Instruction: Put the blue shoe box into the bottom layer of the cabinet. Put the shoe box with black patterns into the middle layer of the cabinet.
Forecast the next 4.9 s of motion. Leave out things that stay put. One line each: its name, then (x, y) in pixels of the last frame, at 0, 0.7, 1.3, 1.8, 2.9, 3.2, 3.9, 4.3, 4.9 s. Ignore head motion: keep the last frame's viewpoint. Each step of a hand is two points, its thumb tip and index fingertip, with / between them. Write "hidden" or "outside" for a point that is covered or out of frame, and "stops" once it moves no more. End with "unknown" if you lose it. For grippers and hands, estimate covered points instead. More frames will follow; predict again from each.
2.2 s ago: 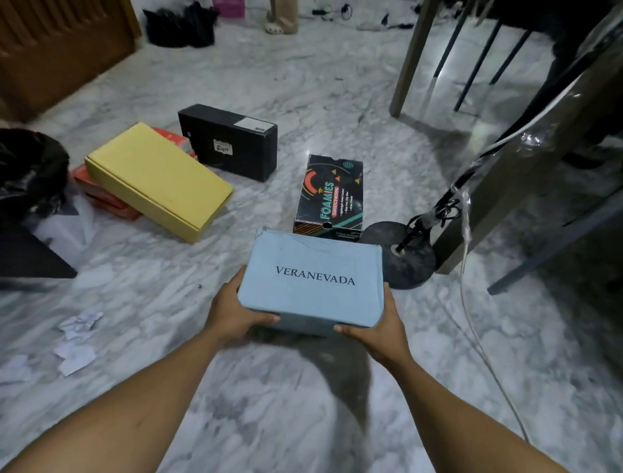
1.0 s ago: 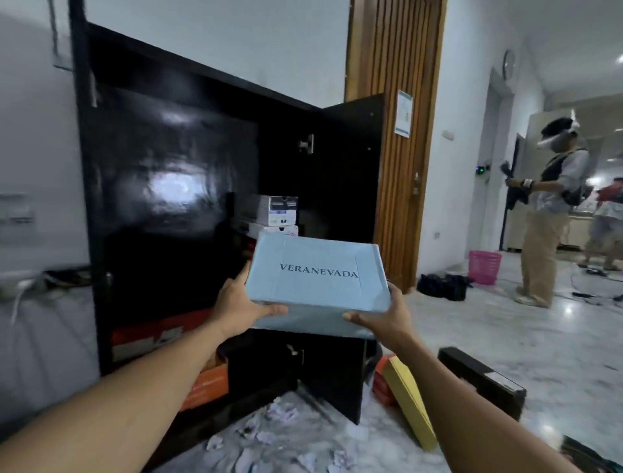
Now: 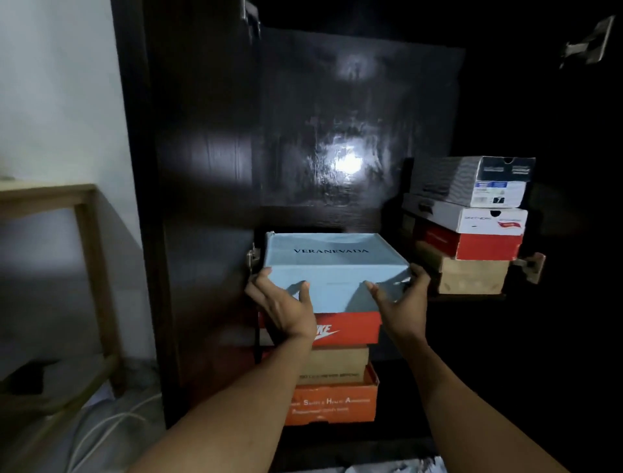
light blue Veranevada shoe box: (334, 270) (313, 253) (300, 262) stops
left hand: (310, 288)/(275, 274) (313, 275)/(284, 252) (322, 282)/(293, 260) (416, 377)/(384, 323) unknown
right hand: (369, 286)/(408, 266) (341, 275)/(369, 242) (354, 292)/(368, 256) (456, 379)/(474, 334) unknown

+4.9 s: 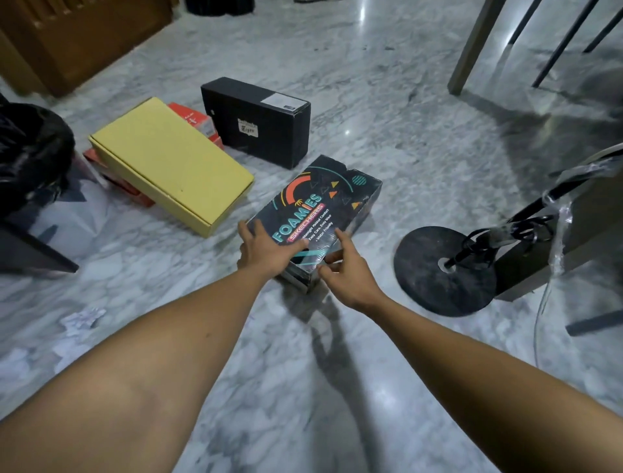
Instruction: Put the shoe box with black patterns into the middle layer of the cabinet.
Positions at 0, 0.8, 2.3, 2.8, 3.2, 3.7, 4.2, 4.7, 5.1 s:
black patterned Foamies shoe box: (313, 216) (318, 250) outside hidden hidden hidden hidden hidden hidden
left hand: (311, 241)/(261, 219) (266, 271)/(255, 225) (38, 187)/outside unknown
right hand: (322, 266)/(336, 227) (353, 269)/(389, 239) (258, 166)/(314, 54) unknown

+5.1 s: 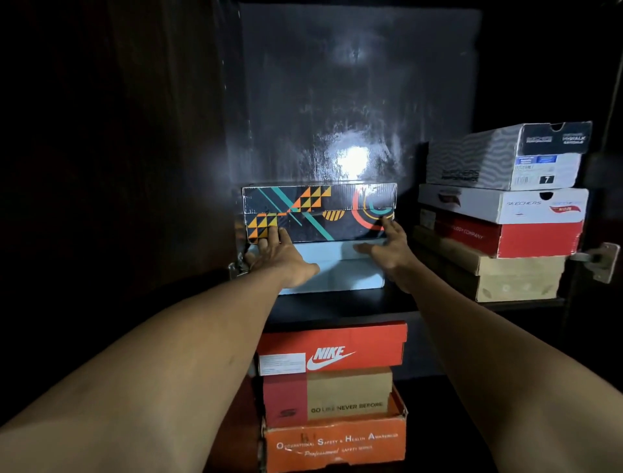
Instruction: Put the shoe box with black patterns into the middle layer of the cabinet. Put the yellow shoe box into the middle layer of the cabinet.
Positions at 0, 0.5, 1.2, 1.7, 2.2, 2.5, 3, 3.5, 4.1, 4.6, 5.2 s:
left hand: (317, 265)/(279, 225) (320, 259)/(281, 222) outside/(476, 322) unknown
right hand: (350, 247)/(377, 218) (358, 245)/(379, 220) outside unknown

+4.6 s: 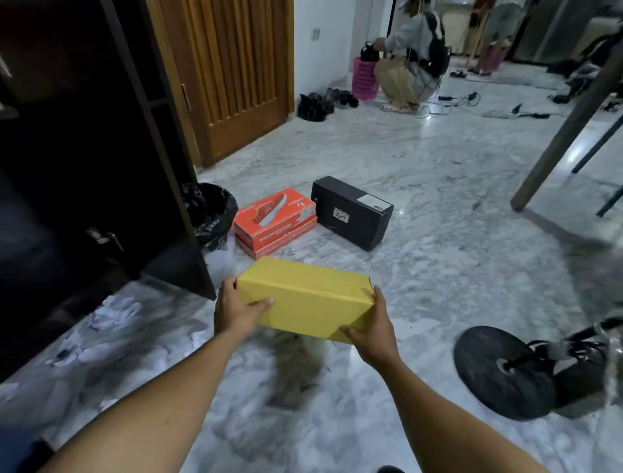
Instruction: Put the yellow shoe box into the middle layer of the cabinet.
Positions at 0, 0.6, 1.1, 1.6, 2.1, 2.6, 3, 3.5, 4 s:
yellow shoe box: (306, 298) (295, 338) (295, 336) (298, 334) (296, 347) (265, 338) (12, 363) hidden hidden
left hand: (273, 299)/(243, 281) (267, 362)/(233, 312) (256, 360)/(234, 345) (250, 343)/(232, 332) (276, 384)/(237, 340) (238, 372)/(198, 321) outside unknown
right hand: (345, 329)/(377, 285) (325, 350)/(356, 317) (338, 364)/(366, 324) (337, 348)/(366, 318) (319, 394)/(350, 337) (296, 376)/(334, 318) (114, 376)/(168, 292) outside outside

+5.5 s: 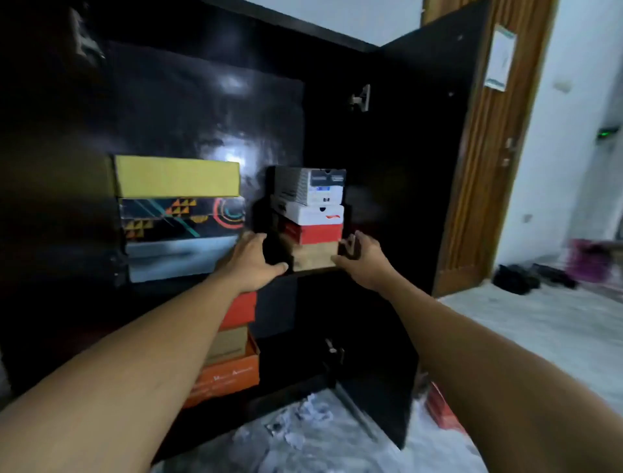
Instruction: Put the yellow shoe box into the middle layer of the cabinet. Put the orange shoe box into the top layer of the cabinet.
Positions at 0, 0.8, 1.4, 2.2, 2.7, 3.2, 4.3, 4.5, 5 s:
orange Skechers GOwalk shoe box: (443, 410) (443, 410) (443, 410) (478, 400) (513, 423) (511, 451) (505, 465) (504, 467) (560, 398)
left hand: (289, 265)/(270, 241) (514, 364)/(482, 327) (480, 416)/(453, 386) (468, 429)/(441, 384) (484, 439)/(449, 385) (483, 442)/(455, 409) (489, 472)/(455, 430) outside/(448, 430) (522, 417)/(497, 367)
right hand: (333, 256)/(359, 233) (607, 369)/outside (529, 408)/(543, 400) (515, 429)/(527, 399) (560, 459)/(569, 413) outside/(574, 452) outside outside (612, 451)/outside

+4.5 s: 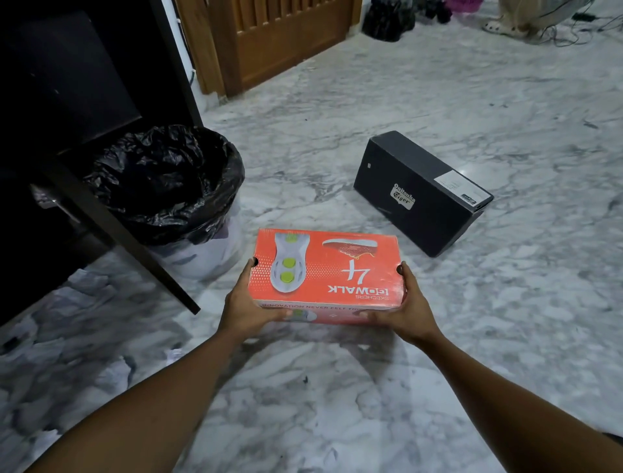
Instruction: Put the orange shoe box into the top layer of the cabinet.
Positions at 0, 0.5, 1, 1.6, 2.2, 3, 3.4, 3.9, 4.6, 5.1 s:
orange Skechers GOwalk shoe box: (326, 275) (396, 194) hidden hidden hidden hidden hidden hidden hidden hidden
left hand: (295, 315)/(259, 259) (314, 251)/(279, 162) unknown
right hand: (364, 318)/(387, 271) (448, 270)/(507, 172) unknown

